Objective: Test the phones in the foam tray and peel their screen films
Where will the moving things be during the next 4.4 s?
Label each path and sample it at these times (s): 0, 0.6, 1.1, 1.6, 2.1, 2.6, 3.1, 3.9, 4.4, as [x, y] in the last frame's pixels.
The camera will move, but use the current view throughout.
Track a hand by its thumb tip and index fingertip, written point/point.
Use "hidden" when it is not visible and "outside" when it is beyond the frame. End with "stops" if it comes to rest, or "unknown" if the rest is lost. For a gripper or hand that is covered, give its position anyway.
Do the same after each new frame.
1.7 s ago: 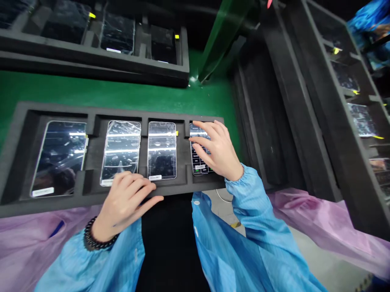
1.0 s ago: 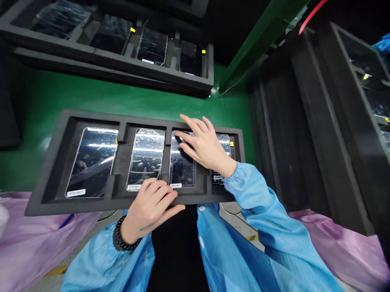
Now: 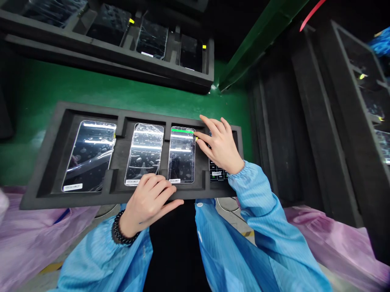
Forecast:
left hand: [179, 197]/[174, 191] [180, 196]/[174, 191] [180, 198]/[172, 191] [180, 198]/[172, 190] [179, 199]/[172, 191] [181, 197]/[173, 190] [180, 199]/[172, 190] [159, 200]/[156, 206] [160, 197]/[155, 205]
right hand: [197, 139]/[194, 135] [196, 143]/[193, 141] [197, 159]/[192, 156] [196, 177]/[192, 173] [196, 189]/[190, 186] [198, 185]/[192, 184] [196, 188]/[190, 184] [180, 192]/[174, 184] [175, 192]/[170, 184]

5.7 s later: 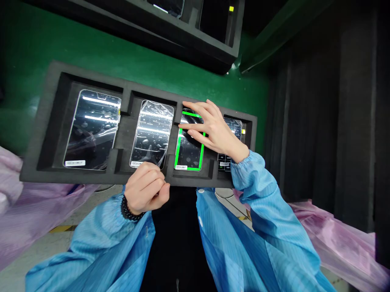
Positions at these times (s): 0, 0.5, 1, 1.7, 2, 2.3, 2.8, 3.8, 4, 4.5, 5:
left hand: [167, 181]/[163, 191] [168, 178]/[162, 192] [166, 173]/[166, 186] [167, 164]/[170, 172] stops
right hand: [187, 132]/[178, 127] [190, 113]/[182, 111] [226, 131]/[214, 125] [206, 132]/[203, 122] [199, 147]/[195, 137] [191, 164]/[186, 153] [181, 183]/[178, 171] [217, 133]/[206, 132] [216, 137]/[207, 133] [187, 124]/[184, 111] [193, 145]/[189, 135]

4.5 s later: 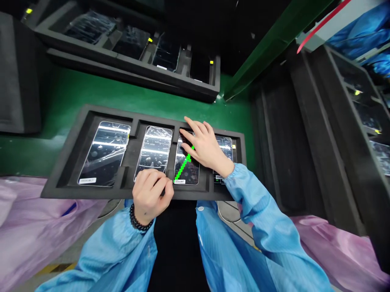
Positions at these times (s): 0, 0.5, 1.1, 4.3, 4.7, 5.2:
left hand: [167, 179]/[169, 186] [167, 180]/[169, 186] [167, 180]/[168, 187] [189, 139]/[193, 126] [194, 148]/[202, 136] [195, 147]/[199, 140]
right hand: [183, 143]/[180, 132] [188, 160]/[185, 152] [199, 193]/[195, 188] unknown

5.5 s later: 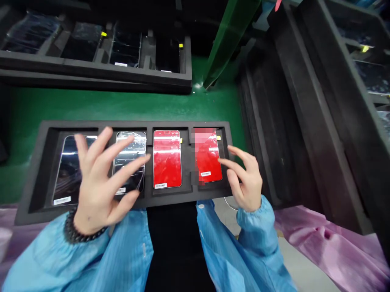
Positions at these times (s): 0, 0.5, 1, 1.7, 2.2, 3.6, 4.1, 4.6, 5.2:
smartphone with yellow tab and white label: [208, 155] [208, 155] [208, 155] [208, 155] [208, 155] [208, 155] [203, 160] [217, 158] [191, 169]
left hand: [137, 182]/[153, 153] [153, 210]/[161, 189] [152, 217]/[159, 181] [153, 220]/[159, 181] [156, 217]/[163, 181] unknown
right hand: [228, 167]/[217, 159] [214, 185]/[203, 180] [213, 184]/[202, 179] [215, 184]/[203, 174] [213, 185]/[202, 179] [220, 164]/[217, 153] [220, 164]/[208, 165] [236, 164]/[221, 157] [226, 163]/[216, 167]

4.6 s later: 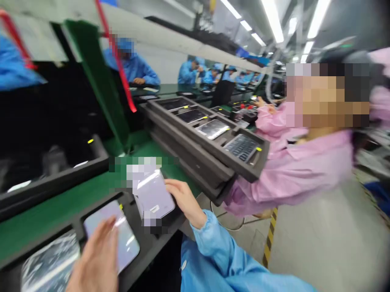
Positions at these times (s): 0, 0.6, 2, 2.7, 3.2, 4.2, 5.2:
smartphone with yellow tab and white label: [152, 193] [138, 221] [134, 232] [166, 202] [164, 202] [140, 238] [150, 261]
black foam tray of phones: [43, 172] [43, 172] [43, 172] outside outside outside outside
left hand: [100, 249]/[112, 217] [116, 225]/[142, 207] [108, 228]/[156, 221] [4, 207]/outside outside [112, 243]/[158, 225] [109, 289]/[137, 261]
right hand: [164, 186]/[155, 190] [158, 192]/[155, 201] [136, 183]/[103, 219] [168, 171]/[152, 179] [169, 172]/[150, 179] [148, 189]/[123, 222] [153, 252]/[159, 264]

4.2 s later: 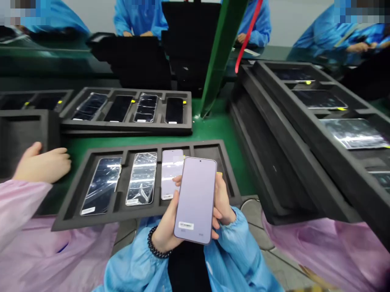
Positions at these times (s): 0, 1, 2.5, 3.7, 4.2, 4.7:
smartphone with yellow tab and white label: [196, 200] [194, 219] [203, 216] [211, 171] stops
smartphone with yellow tab and white label: [171, 172] [171, 172] [171, 172] [171, 172] [182, 170] [181, 174]
clear screen film: hidden [194, 223] [195, 204] hidden hidden hidden
left hand: [178, 187]/[212, 203] [168, 213]/[187, 211] [191, 201]/[218, 207] [176, 179]/[173, 172] [169, 166]/[180, 161] [164, 167]/[181, 158]
right hand: [220, 168]/[188, 177] [230, 255]/[221, 258] [217, 163]/[217, 181] [242, 171]/[225, 176] [243, 172]/[226, 177] [239, 172]/[224, 179]

